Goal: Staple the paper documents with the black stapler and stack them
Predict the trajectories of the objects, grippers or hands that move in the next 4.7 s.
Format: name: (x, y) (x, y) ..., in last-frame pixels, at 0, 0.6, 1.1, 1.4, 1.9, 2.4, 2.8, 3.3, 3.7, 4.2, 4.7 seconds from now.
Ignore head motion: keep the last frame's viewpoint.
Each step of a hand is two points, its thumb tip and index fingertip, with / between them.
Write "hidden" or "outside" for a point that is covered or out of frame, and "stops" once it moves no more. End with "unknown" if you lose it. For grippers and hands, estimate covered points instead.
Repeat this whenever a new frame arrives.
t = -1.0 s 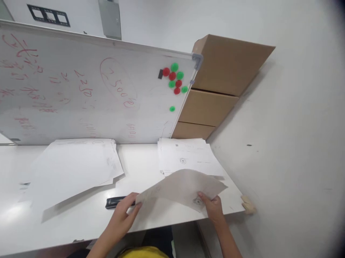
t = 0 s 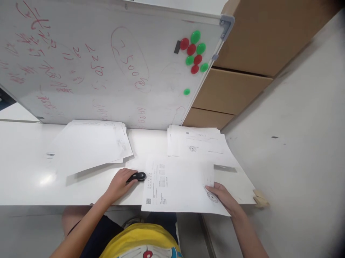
printed sheets with QR code and round stamp: (181, 186) (172, 186) (181, 169) (202, 139) (204, 147) (193, 150) stops
blank white paper sheets: (89, 146) (89, 146) (89, 146) (89, 146) (89, 146) (89, 146) (89, 150) (91, 141) (28, 105) (108, 153) (139, 187)
left hand: (136, 179)/(138, 172) (134, 177)/(142, 172) (134, 176)/(139, 166) (134, 176)/(139, 166) (135, 177)/(139, 167) (108, 167)/(111, 155) (93, 171)/(100, 167) (89, 153)/(94, 153) (28, 161)/(37, 173) (82, 194)/(83, 182) (106, 189)/(104, 182)
right hand: (204, 186)/(202, 186) (198, 184)/(195, 185) (207, 169)/(204, 171) (224, 148)/(221, 145) (228, 157)/(231, 157) (229, 154)/(231, 151) (175, 166)/(171, 162) (170, 170)/(168, 167) (148, 171)/(147, 164) (144, 205)/(146, 186) (172, 192)/(171, 184)

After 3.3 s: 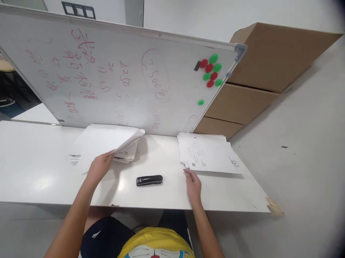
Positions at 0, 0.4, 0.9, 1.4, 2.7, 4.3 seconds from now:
black stapler: (149, 180) (149, 180) (149, 180) (149, 180) (152, 179) (155, 175)
blank white paper sheets: (111, 143) (76, 107) (135, 153) (161, 189) (202, 201) (217, 169)
left hand: (113, 154)/(115, 154) (83, 156)/(86, 167) (118, 189)/(115, 180) (131, 188)/(126, 182) (158, 182)/(162, 174) (150, 182)/(160, 172)
right hand: (187, 174)/(184, 171) (171, 172)/(168, 166) (174, 203)/(170, 186) (192, 195)/(190, 188) (228, 202)/(224, 197) (242, 170)/(241, 165)

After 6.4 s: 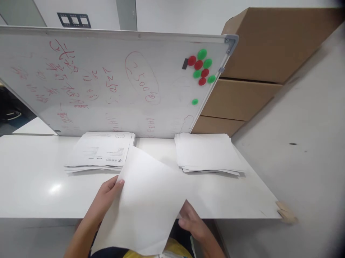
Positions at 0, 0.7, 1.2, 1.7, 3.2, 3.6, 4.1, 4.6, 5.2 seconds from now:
black stapler: (148, 189) (148, 189) (148, 189) (148, 189) (148, 189) (148, 189) (139, 192) (146, 187) (146, 186)
paper set with bank letterhead and blank backing sheet: (143, 204) (172, 197) (173, 187) (192, 199) (186, 195) (193, 199) (192, 216) (193, 206) (194, 205)
left hand: (128, 182)/(132, 183) (106, 162)/(107, 161) (179, 209)/(183, 206) (151, 196)/(151, 190) (149, 197)/(146, 185) (146, 198)/(146, 191) (143, 195)/(144, 179) (144, 191)/(145, 185) (144, 189)/(144, 184)
right hand: (178, 220)/(167, 201) (188, 205)/(191, 197) (191, 207)/(181, 197) (212, 210)/(208, 197) (219, 198)/(222, 192) (226, 200)/(227, 196) (226, 204)/(225, 198) (222, 208)/(222, 203) (222, 206)/(223, 202)

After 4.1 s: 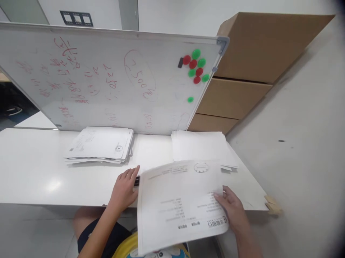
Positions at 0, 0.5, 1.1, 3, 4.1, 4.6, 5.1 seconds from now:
black stapler: (134, 181) (141, 178) (141, 176) (135, 183) stops
paper set with bank letterhead and blank backing sheet: (182, 204) (185, 197) (186, 196) (201, 152) (202, 149) stops
left hand: (138, 184)/(139, 170) (140, 182)/(141, 177) (139, 180)/(139, 176) (118, 162)/(116, 152) (119, 157)/(119, 157) (123, 154)/(117, 145) (115, 154)/(117, 145)
right hand: (214, 194)/(214, 189) (211, 198)/(212, 195) (212, 197)/(213, 194) (224, 149)/(225, 144) unknown

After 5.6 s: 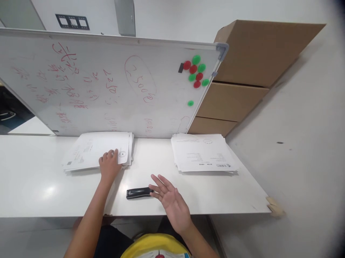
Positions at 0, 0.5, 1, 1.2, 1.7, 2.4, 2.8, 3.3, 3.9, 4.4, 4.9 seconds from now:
printed sheets with QR code and round stamp: (98, 150) (111, 152) (147, 178) (158, 184) (197, 190) (186, 186) (191, 190) (193, 205) (187, 210) (186, 208) (200, 198)
left hand: (118, 162)/(117, 150) (121, 163)/(123, 160) (170, 205)/(181, 188) (193, 220)/(196, 200) (159, 178)/(145, 158) (155, 176)/(154, 169) (157, 180)/(158, 175) (147, 194)/(150, 185) (149, 193)/(151, 185) (146, 193)/(153, 189) (149, 196)/(153, 189)
right hand: (176, 186)/(160, 176) (154, 163)/(147, 161) (174, 179)/(171, 181) (185, 185)/(181, 186) (226, 192)/(226, 185) (215, 192)/(215, 186) (218, 191)/(219, 189) (219, 206)/(217, 203) (217, 213)/(217, 210) (215, 209)/(215, 206) (230, 195)/(229, 192)

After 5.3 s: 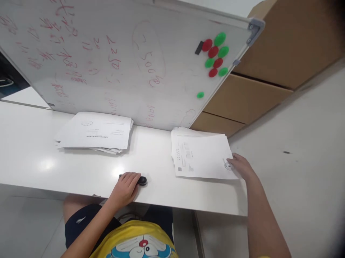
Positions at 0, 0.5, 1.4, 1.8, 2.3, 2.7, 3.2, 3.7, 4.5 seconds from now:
printed sheets with bank letterhead and oval stamp: (97, 131) (97, 131) (120, 156) (117, 155) (103, 160) (92, 165) (76, 171) (94, 180) (94, 193)
white sheet with black smudged edge: hidden hidden (140, 174) (138, 171) (113, 139) (103, 135) (93, 129) (93, 129) hidden
left hand: (137, 183)/(143, 174) (120, 163)/(120, 153) (136, 176)/(138, 177) (117, 161)/(119, 164) unknown
right hand: (228, 158)/(227, 157) (211, 162)/(215, 154) (161, 164)/(156, 161) (151, 160)/(148, 159) (135, 144)/(135, 139) (118, 146)/(124, 135) (119, 158)/(120, 158) (125, 141)/(122, 141) (124, 163)/(127, 162)

